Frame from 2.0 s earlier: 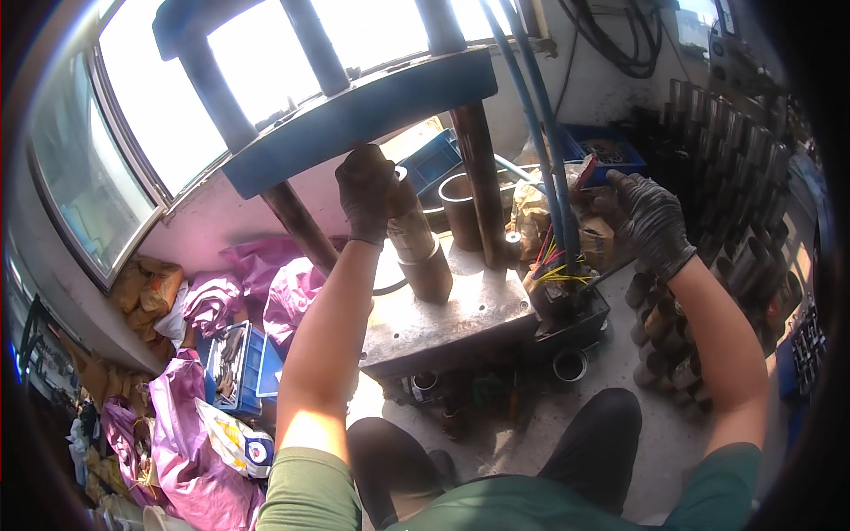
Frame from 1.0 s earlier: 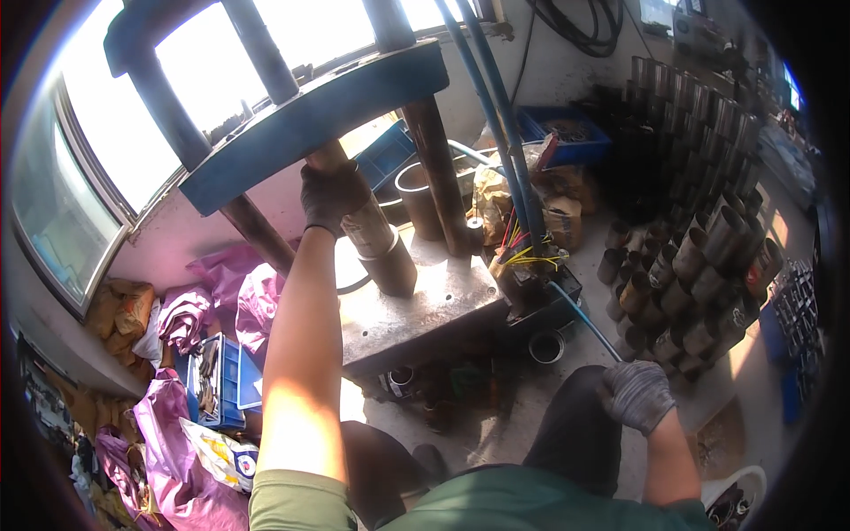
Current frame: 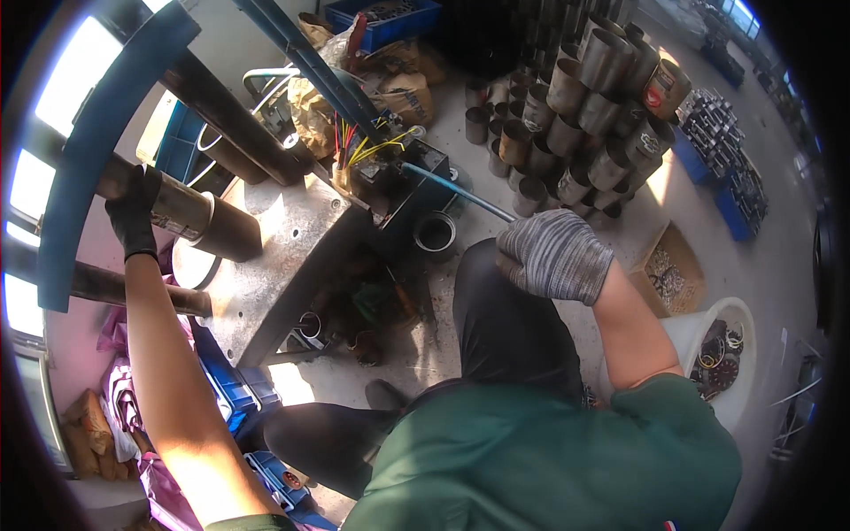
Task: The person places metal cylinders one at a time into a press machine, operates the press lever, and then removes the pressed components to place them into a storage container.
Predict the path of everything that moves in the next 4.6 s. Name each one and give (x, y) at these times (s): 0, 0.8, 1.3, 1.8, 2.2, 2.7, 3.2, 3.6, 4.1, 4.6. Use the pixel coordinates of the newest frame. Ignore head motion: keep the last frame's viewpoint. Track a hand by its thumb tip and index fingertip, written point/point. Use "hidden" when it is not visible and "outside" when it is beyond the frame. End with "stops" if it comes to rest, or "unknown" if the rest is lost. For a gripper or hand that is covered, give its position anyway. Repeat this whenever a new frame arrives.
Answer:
small thin-walled metal tube: (114, 177) (134, 179) (140, 189) (139, 180) (180, 177) (202, 311) (211, 314) stops
thick-walled steel pusher cylinder: (149, 190) (163, 190) hidden hidden hidden hidden hidden hidden (197, 220) (197, 220)
plain steel motor shell: (182, 210) (182, 210) (182, 210) (182, 210) (182, 210) (182, 210) (169, 212) (162, 208) (211, 306) (261, 305)
blue press lever with ball knob: (462, 194) (459, 187) (446, 176) (391, 98) (396, 109) (395, 108) (401, 111) (411, 149) (452, 163) (452, 163)
left hand: (153, 175)/(136, 181) (166, 164)/(136, 188) (169, 172)/(134, 188) (161, 177)/(136, 170) (201, 182)/(176, 171) (207, 298)/(189, 298) (189, 213)/(156, 212) (175, 185)/(149, 184) (186, 313)/(209, 270) (225, 315)/(261, 275)
right hand: (502, 257)/(518, 253) (514, 254)/(525, 246) (498, 224)/(491, 207) (328, 15)/(321, 4) (342, 11)/(336, 1) (347, 22)/(336, 5) (353, 40)/(365, 26) (419, 136)/(447, 103) (365, 262)/(336, 233) (309, 279)/(301, 298)

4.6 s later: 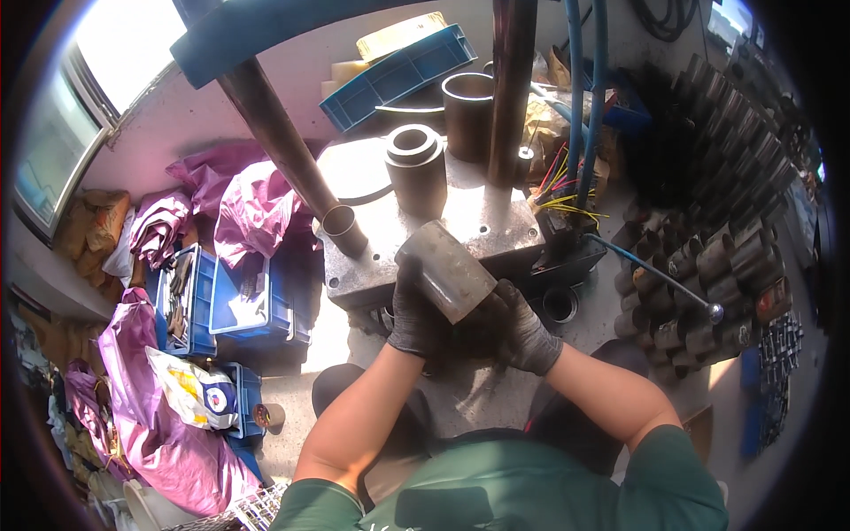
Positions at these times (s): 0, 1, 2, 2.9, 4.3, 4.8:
plain steel motor shell: (448, 271) (442, 267) (507, 290) (624, 384) hidden hidden
left hand: (402, 252)/(445, 242) (415, 262)/(450, 250) (492, 311)/(457, 260) (464, 353)/(469, 327) (452, 298)/(452, 279) (407, 221)/(388, 215)
right hand: (505, 281)/(459, 286) (473, 317)/(502, 249) (499, 290)/(489, 264) (625, 384)/(620, 386) (607, 304)/(605, 300) (472, 193)/(461, 162)

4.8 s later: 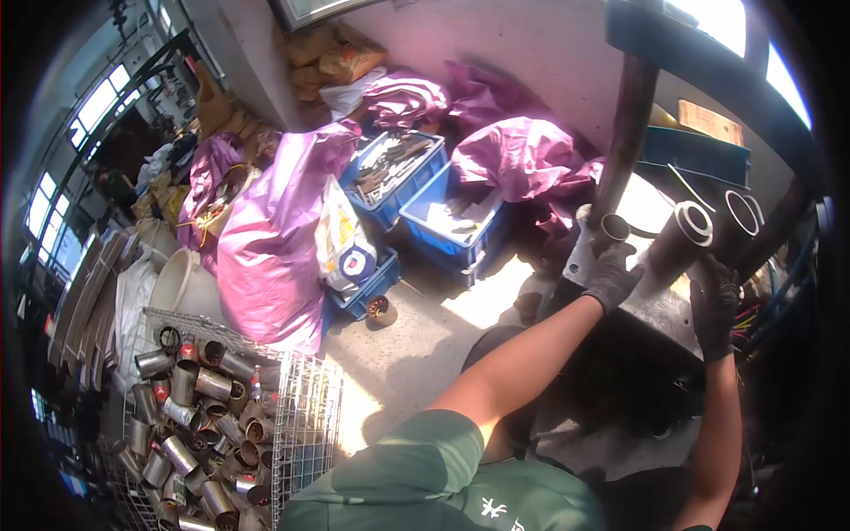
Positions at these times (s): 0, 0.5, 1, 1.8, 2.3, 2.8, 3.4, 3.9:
thick-walled steel pusher cylinder: (692, 222) hidden hidden hidden hidden (708, 352) (704, 348) (721, 337)
wide dark steel support cylinder: (676, 247) (675, 242) (704, 278) (689, 329) (689, 317) (692, 310) (697, 307) (672, 252)
motor stator with wires: hidden hidden hidden (670, 250) (670, 264) (675, 299) (717, 328) (717, 328)
left hand: (646, 269)/(635, 253) (644, 261)/(634, 247) (669, 284)/(663, 268) (662, 298)/(669, 274) (664, 281)/(666, 265) (674, 304)/(685, 281) (705, 336)/(717, 318) (665, 229)/(660, 203)
right hand: (703, 290)/(714, 263) (687, 217)/(690, 193) (714, 292)/(736, 274) (704, 346)/(731, 310) (702, 331)/(722, 313) (733, 342)/(729, 339) (726, 354)/(723, 354) (716, 346)/(740, 318)

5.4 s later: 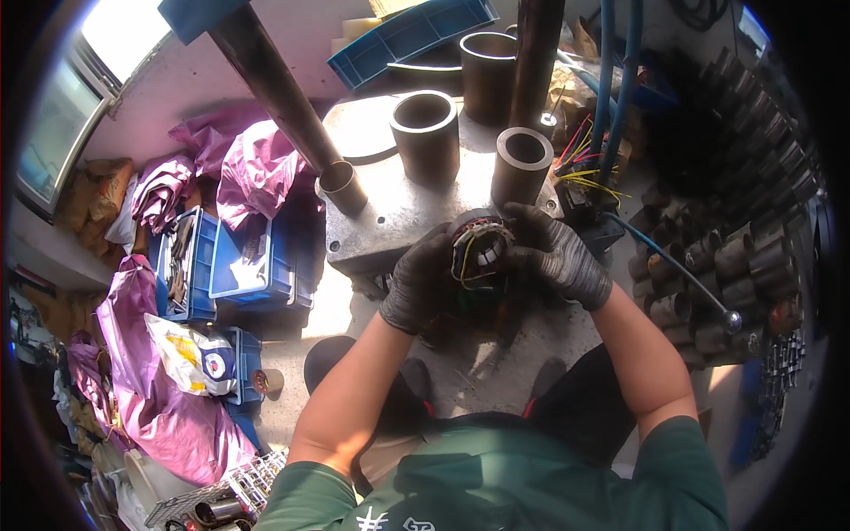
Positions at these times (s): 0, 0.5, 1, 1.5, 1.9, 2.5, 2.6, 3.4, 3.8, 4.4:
motor stator with wires: (479, 250) (504, 261) (612, 302) (746, 436) hidden hidden hidden hidden hidden hidden
left hand: (444, 230)/(483, 217) (431, 218)/(432, 201) (396, 202)/(394, 183) (387, 188)/(381, 175) (426, 219)/(428, 206) (348, 211)/(337, 194) (293, 252)/(278, 236) outside outside outside
right hand: (512, 252)/(504, 207) (517, 258)/(510, 242) (607, 303)/(611, 279) (747, 425)/(740, 439) (696, 524)/(694, 525) (665, 310)/(663, 301) (622, 285)/(617, 276) (538, 275)/(530, 268) (536, 268)/(527, 262) (520, 273)/(509, 268)

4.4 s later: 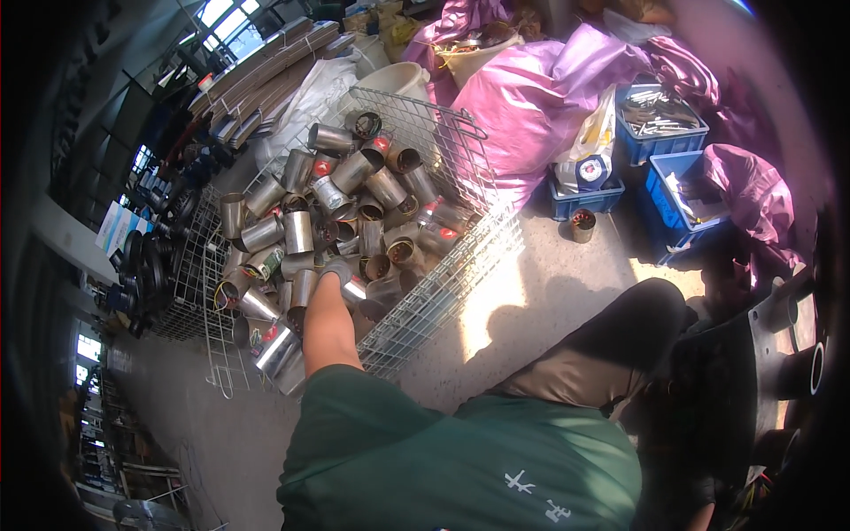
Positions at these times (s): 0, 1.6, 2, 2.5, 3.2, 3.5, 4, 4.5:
steel motor shell with red label and wires: hidden (743, 472) (756, 460) hidden hidden hidden hidden hidden
left hand: (362, 270)/(360, 269) (754, 436)/(742, 457) (745, 466)/(757, 446) (762, 450)/(780, 408) (784, 391)/(781, 402) (784, 401)/(780, 413) (781, 414)/(776, 426) (775, 428)/(770, 436)
right hand: (697, 473)/(700, 461) (708, 481)/(754, 477) (713, 472)/(753, 469) unknown

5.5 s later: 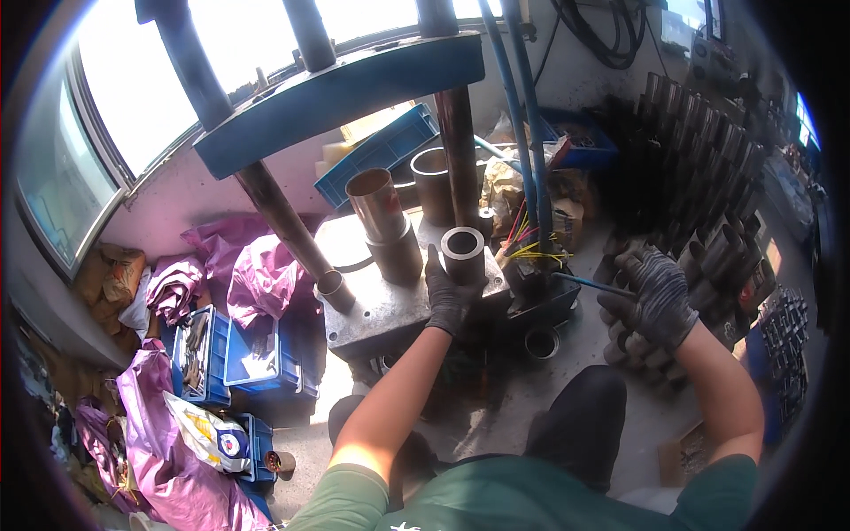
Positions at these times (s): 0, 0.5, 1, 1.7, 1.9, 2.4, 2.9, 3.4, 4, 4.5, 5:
small thin-walled metal tube: (336, 291) (336, 291) (336, 291) (336, 291) (336, 291) (336, 291) (343, 284) (351, 140) (365, 129) (364, 130) (368, 137)
thick-walled steel pusher cylinder: (464, 258) (454, 299) (368, 194) (329, 153) (366, 160) (372, 171) (372, 171) (372, 171) (381, 170) stops
blue press lever with ball knob: (598, 285) (607, 277) (610, 276) (593, 275) (609, 277) (610, 273) (599, 245) (599, 252) (598, 320) stops
left hand: (452, 245)/(470, 245) (468, 291)/(459, 282) (386, 193)/(346, 168) (362, 149)/(359, 144) (364, 150)/(367, 142) (355, 237)/(318, 231) (363, 275)/(332, 275) (365, 157)/(361, 151) (392, 152)/(384, 150) (391, 143)/(351, 145) (393, 146)/(357, 148)
right hand: (614, 302)/(631, 272) (628, 265)/(628, 255) (625, 263)/(634, 257) (618, 263)/(622, 254) (624, 262)/(628, 254) (630, 242)/(629, 228) (602, 163)/(603, 152) (589, 182)/(600, 174) (609, 390)/(619, 384) (607, 386)/(618, 385) (609, 383)/(621, 382)

